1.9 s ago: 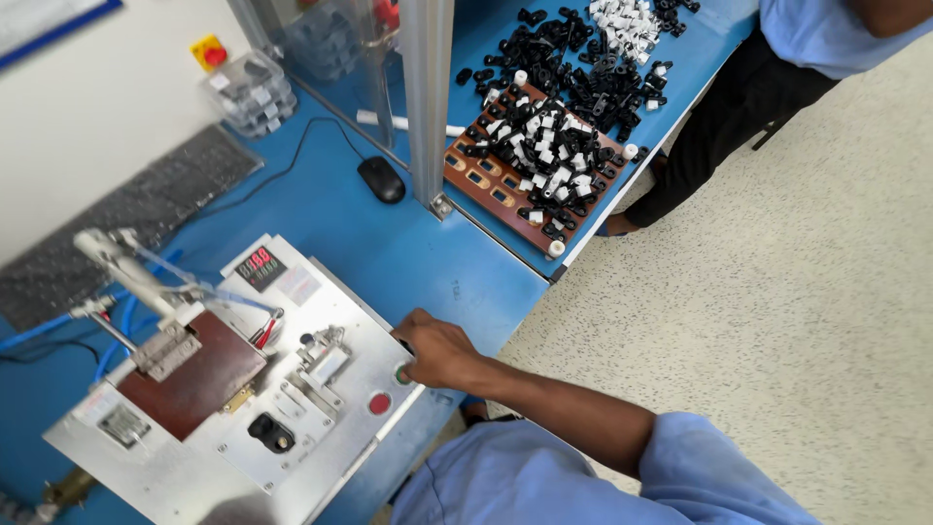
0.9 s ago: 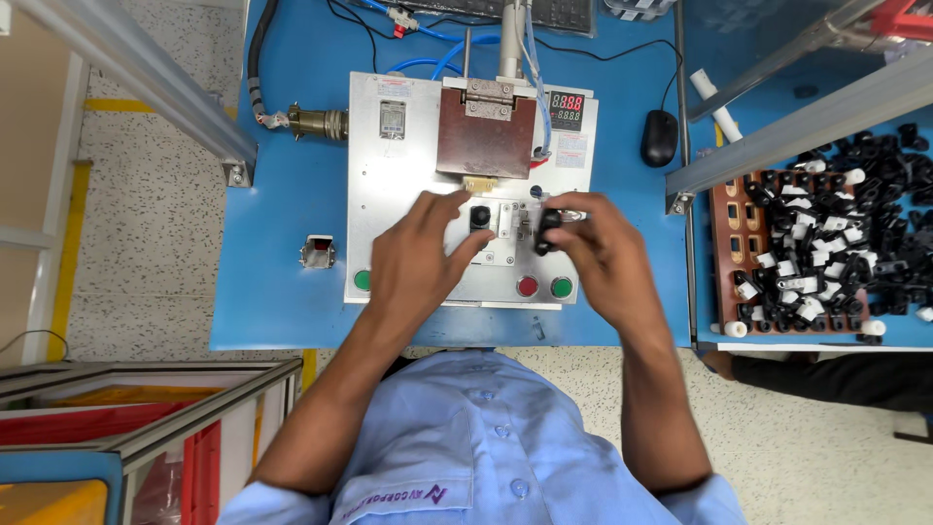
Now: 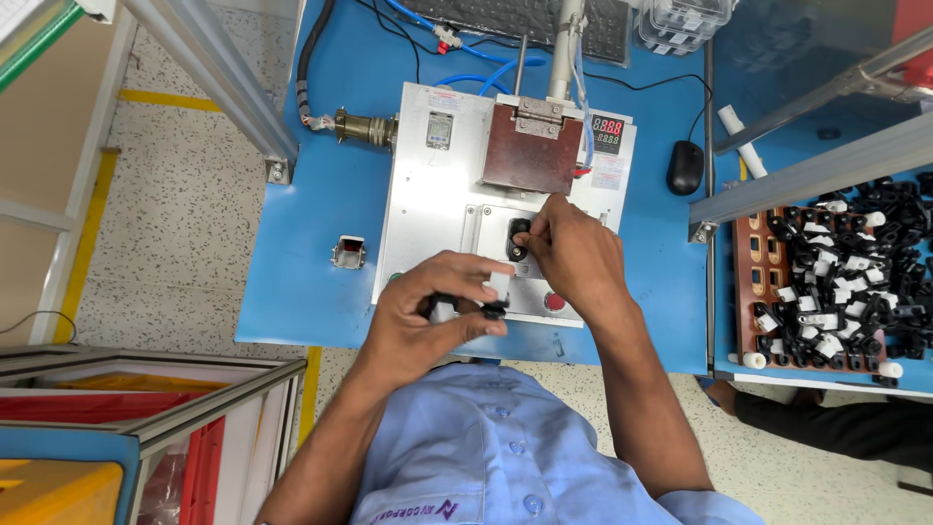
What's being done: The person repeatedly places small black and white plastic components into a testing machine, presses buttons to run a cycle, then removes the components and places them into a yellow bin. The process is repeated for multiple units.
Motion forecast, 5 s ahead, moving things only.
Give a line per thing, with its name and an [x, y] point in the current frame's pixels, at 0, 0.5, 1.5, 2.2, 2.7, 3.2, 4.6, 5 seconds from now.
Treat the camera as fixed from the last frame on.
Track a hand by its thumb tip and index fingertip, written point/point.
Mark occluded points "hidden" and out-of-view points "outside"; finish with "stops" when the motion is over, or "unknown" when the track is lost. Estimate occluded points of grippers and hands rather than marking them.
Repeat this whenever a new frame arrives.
black and white plastic component: [466, 303] [481, 314] [348, 282] [323, 261] [467, 225] hidden [367, 266] [367, 259]
black and white plastic component: hidden hidden hidden hidden hidden hidden [613, 316] [652, 303]
left hand: [493, 323]/[485, 293] [518, 328]/[518, 299] [392, 282]/[367, 261] [378, 285]/[343, 272] [516, 240]/[512, 223] [507, 223]/[502, 193] [395, 299]/[374, 281] [403, 280]/[376, 249]
right hand: [522, 236]/[546, 232] [524, 236]/[549, 233] [601, 302]/[591, 286] [583, 299]/[576, 293] [809, 265]/[818, 267] [809, 255]/[841, 260] [582, 312]/[590, 297] [655, 300]/[656, 285]

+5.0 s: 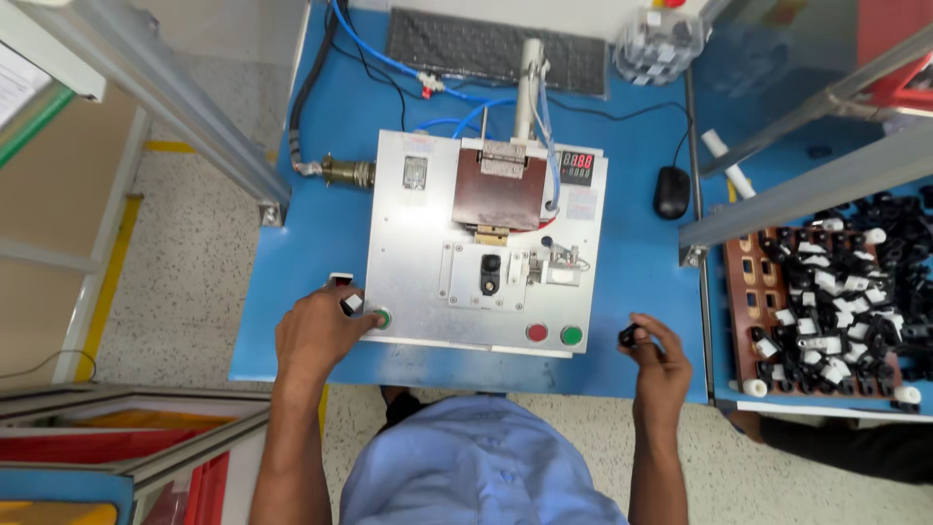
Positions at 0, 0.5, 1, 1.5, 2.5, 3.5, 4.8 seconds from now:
black and white plastic component: [351, 303] [347, 284] [342, 258] [386, 338] [359, 341] hidden hidden
black and white plastic component: [490, 274] [497, 271] [402, 228] [442, 299] [415, 310] hidden hidden
black and white plastic component: [630, 337] [550, 278] [497, 281] [490, 278] [487, 278] [527, 261] [501, 274]
left hand: [381, 323]/[356, 294] [497, 287]/[485, 255] [400, 242]/[387, 212] [440, 324]/[415, 296] [407, 341]/[387, 310] unknown
right hand: [632, 333]/[633, 318] [558, 283]/[565, 255] [499, 282]/[503, 257] [494, 279]/[521, 275] [492, 278]/[518, 275] [527, 259]/[553, 256] [571, 333]/[566, 328]

